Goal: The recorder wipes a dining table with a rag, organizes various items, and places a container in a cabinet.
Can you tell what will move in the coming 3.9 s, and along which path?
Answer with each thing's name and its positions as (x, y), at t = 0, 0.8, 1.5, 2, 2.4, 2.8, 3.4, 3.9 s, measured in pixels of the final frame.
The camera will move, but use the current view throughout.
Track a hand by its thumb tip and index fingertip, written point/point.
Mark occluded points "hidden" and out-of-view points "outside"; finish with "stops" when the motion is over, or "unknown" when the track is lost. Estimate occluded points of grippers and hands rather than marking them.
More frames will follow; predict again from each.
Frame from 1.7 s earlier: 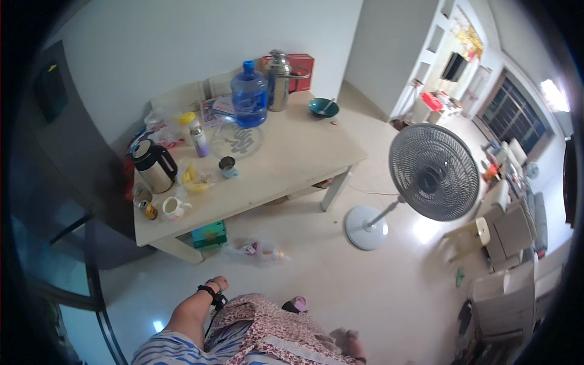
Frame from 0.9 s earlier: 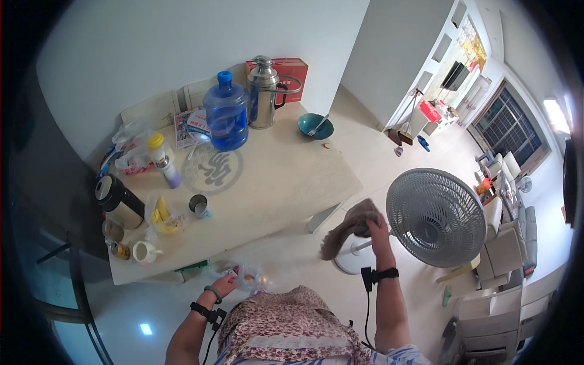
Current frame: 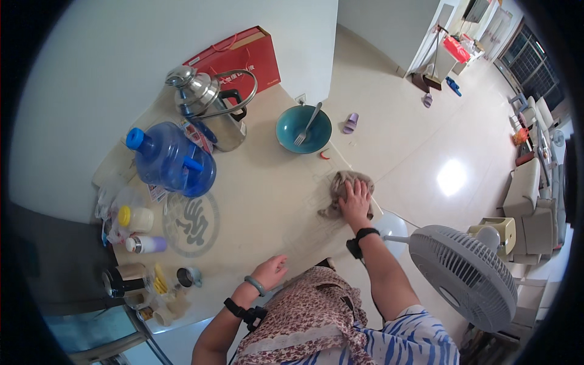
brown rag: (349, 192) (334, 229) (340, 187) (341, 186) (334, 186) (281, 215) (278, 229) (278, 229)
teal bowl with fork: (304, 129) (304, 129) (304, 129) (299, 137) (273, 184) (245, 234) (242, 244) (244, 249)
left hand: (286, 270)/(285, 259) (263, 276)/(263, 265) (291, 157)/(292, 163) (287, 161)/(289, 159) (257, 213)/(259, 207) (236, 262)/(237, 252) (238, 272)/(238, 261) (240, 274)/(241, 266)
right hand: (341, 199)/(348, 181) (332, 238)/(332, 223) (328, 202)/(332, 184) (329, 203)/(333, 184) (324, 200)/(328, 180) (273, 234)/(264, 220) (327, 164)/(325, 156) (324, 162)/(324, 159)

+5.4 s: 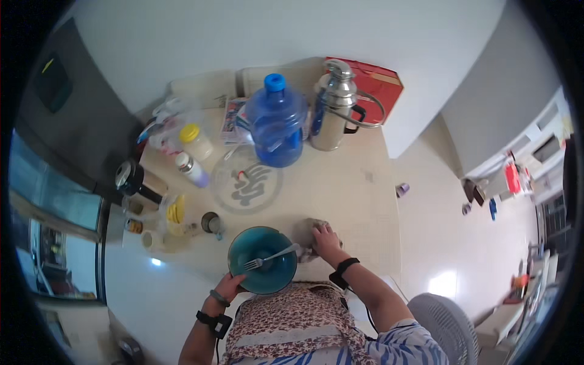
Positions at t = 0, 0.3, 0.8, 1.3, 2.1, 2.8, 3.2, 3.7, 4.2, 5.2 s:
brown rag: (312, 235) (367, 229) (380, 171) (371, 131) (329, 189) (306, 195) (345, 193) (364, 171) (320, 248) (390, 237)
teal bowl with fork: (262, 260) (267, 253) (296, 224) (292, 222) (284, 232) (269, 244) (277, 243) (282, 235) (267, 243) (329, 203)
left hand: (244, 274)/(248, 269) (246, 266)/(250, 260) (271, 245)/(274, 240) (266, 244)/(266, 240) (259, 251)/(261, 247) (248, 266)/(251, 261) (254, 264)/(256, 259) (259, 258)/(260, 253) (242, 258)/(247, 253) (299, 218)/(300, 216)
right hand: (313, 244)/(315, 228) (359, 237)/(371, 226) (369, 180)/(379, 169) (362, 139)/(363, 132) (328, 198)/(324, 188) (295, 211)/(292, 202) (336, 206)/(335, 194) (354, 178)/(359, 166) (306, 263)/(303, 253) (379, 246)/(390, 235)

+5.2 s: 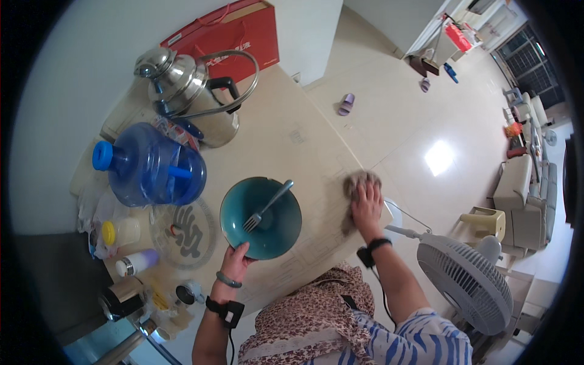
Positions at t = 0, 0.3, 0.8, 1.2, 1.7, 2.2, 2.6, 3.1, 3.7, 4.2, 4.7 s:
brown rag: (360, 193) (366, 214) (356, 182) (351, 176) (346, 178) (292, 198) (292, 197) (295, 199) (270, 220) stops
teal bowl with fork: (261, 218) (281, 176) (283, 144) (268, 117) stops
large blue water jug: (153, 167) (153, 167) (153, 167) (153, 167) (153, 167) (150, 167) (152, 174) (199, 229) (240, 278) (245, 287) (245, 299)
colorful printed flyer: (140, 173) (140, 173) (140, 173) (140, 173) (140, 173) (140, 173) (140, 173) (140, 173) (140, 173) (140, 173) (208, 202)
left hand: (246, 243)/(248, 234) (264, 200)/(266, 195) (274, 167)/(275, 166) (267, 138)/(271, 139) (223, 194)/(212, 189) (183, 160)/(180, 159) (185, 174)/(180, 170) (226, 262)/(222, 254) (263, 309)/(255, 294) (265, 319)/(255, 304) (263, 325)/(252, 309)
right hand: (354, 202)/(360, 185) (358, 224)/(364, 208) (353, 189)/(357, 172) (351, 185)/(353, 168) (345, 185)/(349, 166) (296, 203)/(292, 184) (294, 203)/(290, 185) (295, 202)/(292, 184) (256, 192)/(249, 176) (174, 192)/(160, 169) (182, 189)/(173, 179)

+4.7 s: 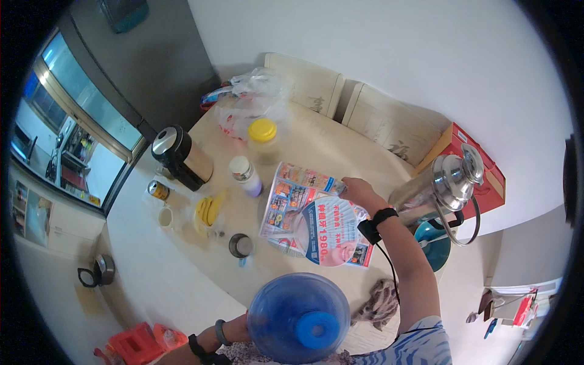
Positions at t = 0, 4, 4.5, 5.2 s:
brown rag: (378, 304) (364, 284) (380, 295) (366, 295)
large blue water jug: (299, 319) (312, 290) (360, 225) (382, 183)
colorful printed flyer: (315, 210) (361, 108) stops
left hand: (267, 336)/(276, 320) (280, 313)/(285, 297) (336, 245)/(338, 239) (373, 214)/(370, 211)
right hand: (341, 198)/(344, 183) (347, 292)/(348, 281) (360, 303)/(368, 293) (360, 303)/(367, 292)

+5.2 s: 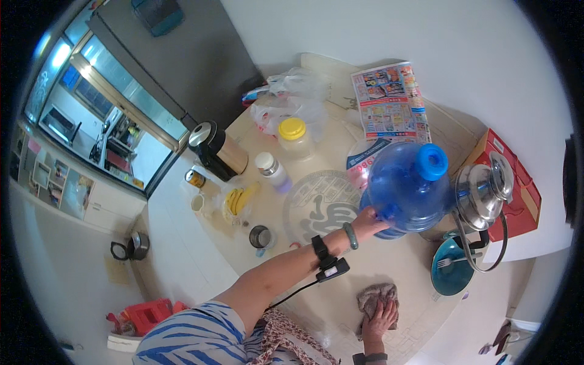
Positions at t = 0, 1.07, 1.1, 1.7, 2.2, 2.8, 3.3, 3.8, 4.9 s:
brown rag: (376, 306) (319, 207) (319, 207) (319, 207) (319, 207) (319, 207) (319, 207) (319, 207) hidden
large blue water jug: (406, 190) (420, 190) (420, 190) (420, 190) (420, 190) (420, 190) (420, 190) (420, 190) hidden
plastic jar with yellow lid: (296, 138) (296, 138) (296, 138) (306, 145) (327, 168) (276, 258) (221, 311) (191, 327) (105, 261)
left hand: (393, 223)/(391, 219) (259, 273)/(255, 254) (258, 273)/(254, 254) (248, 274)/(243, 257) (254, 277)/(251, 260) (246, 291)/(249, 262) (228, 327)/(234, 291) (204, 340)/(200, 313) (107, 270)/(105, 264)
right hand: (371, 313)/(380, 303) (315, 178)/(321, 155) (310, 165)/(315, 141) (308, 151)/(311, 127) (331, 167)/(337, 140) (284, 274)/(287, 237) (207, 324)/(200, 299) (179, 338)/(171, 316) (121, 244)/(125, 240)

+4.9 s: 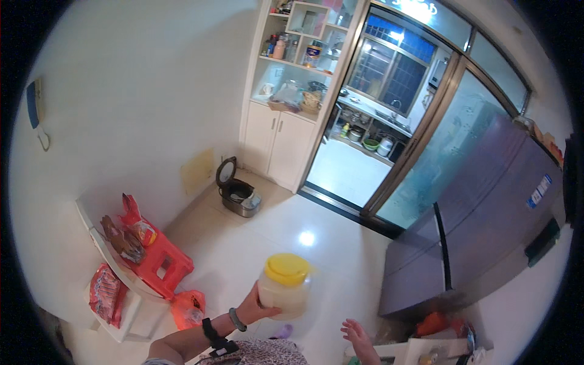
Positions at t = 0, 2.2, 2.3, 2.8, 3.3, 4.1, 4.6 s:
plastic jar with yellow lid: (285, 286) (262, 98) (262, 96) (260, 93) (256, 96) (267, 90) hidden
left hand: (281, 312)/(274, 279) (262, 108)/(252, 105) (264, 106)/(254, 103) (262, 103)/(253, 99) (257, 108)/(246, 104) (286, 156)/(285, 157) (321, 183)/(322, 186)
right hand: (350, 330)/(348, 320) (320, 160)/(319, 164) (320, 158)/(319, 162) (317, 146)/(317, 152) (317, 149)/(317, 155) (334, 199)/(332, 203) (331, 226)/(328, 233)

